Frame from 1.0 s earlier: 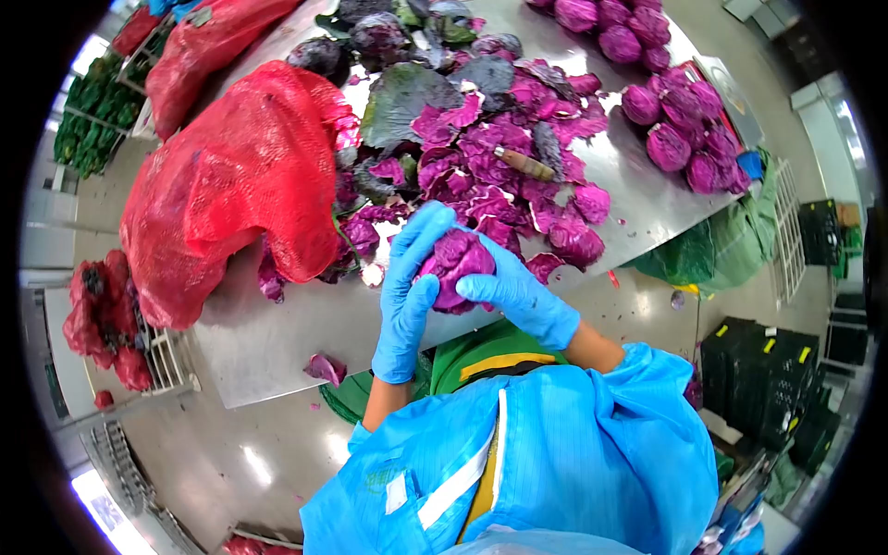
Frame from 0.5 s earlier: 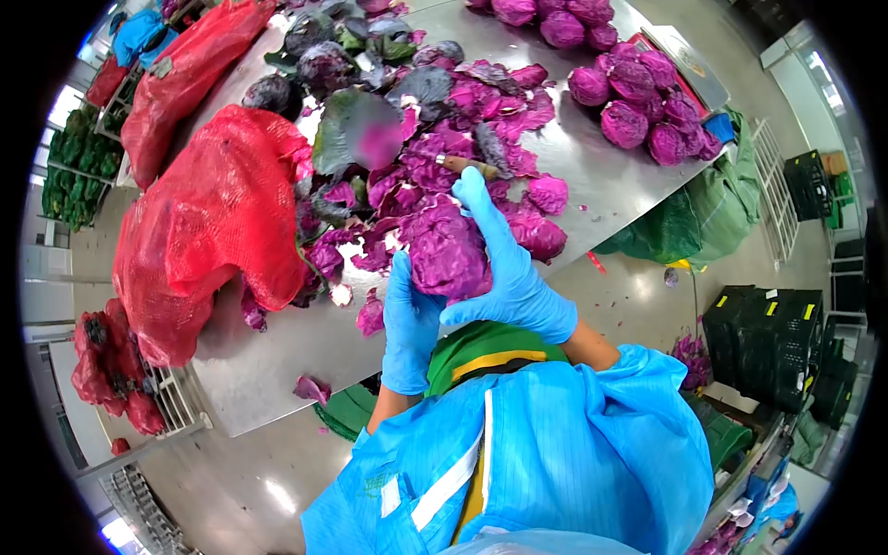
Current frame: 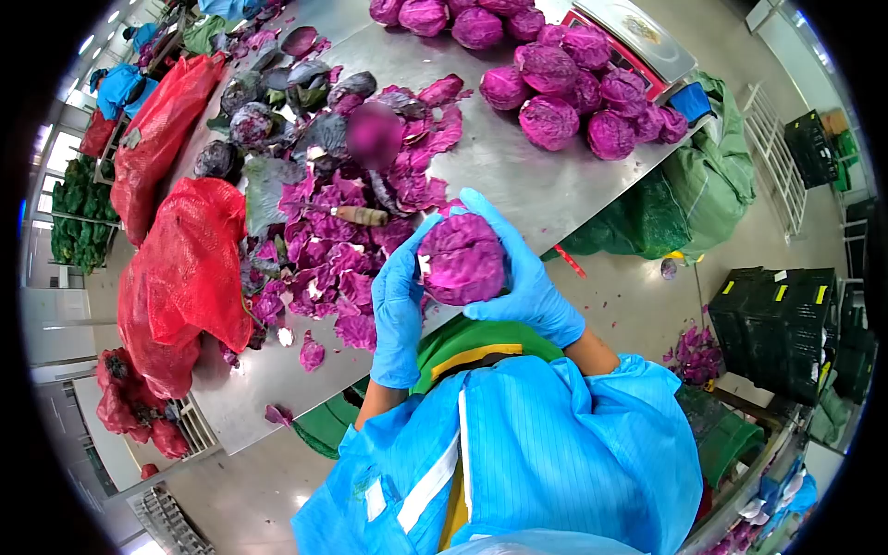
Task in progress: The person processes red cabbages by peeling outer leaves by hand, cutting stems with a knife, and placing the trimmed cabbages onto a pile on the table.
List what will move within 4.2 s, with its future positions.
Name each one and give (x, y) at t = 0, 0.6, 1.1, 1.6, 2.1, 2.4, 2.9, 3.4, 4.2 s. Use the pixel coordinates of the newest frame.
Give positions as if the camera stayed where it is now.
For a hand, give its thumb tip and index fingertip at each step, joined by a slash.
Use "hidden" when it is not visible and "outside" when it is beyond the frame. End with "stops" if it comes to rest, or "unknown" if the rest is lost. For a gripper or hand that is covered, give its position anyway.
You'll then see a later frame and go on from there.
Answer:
trimmed red cabbage: (462, 259) (539, 232) (548, 225) (603, 209) (588, 172) stops
left hand: (402, 246)/(422, 218) (526, 229)/(508, 200) (516, 187)/(551, 201) (608, 237)/(582, 154) (554, 228)/(543, 203) (552, 224)/(542, 197) (550, 236)/(542, 205) (462, 293)/(454, 272) (394, 285)/(341, 274)
right hand: (464, 313)/(478, 194) (567, 275)/(554, 177) (563, 261)/(584, 177) (620, 234)/(620, 183) (578, 188)/(627, 147) (578, 188)/(628, 149) (613, 201)/(651, 181) (479, 234)/(465, 208) (482, 174)/(466, 146)

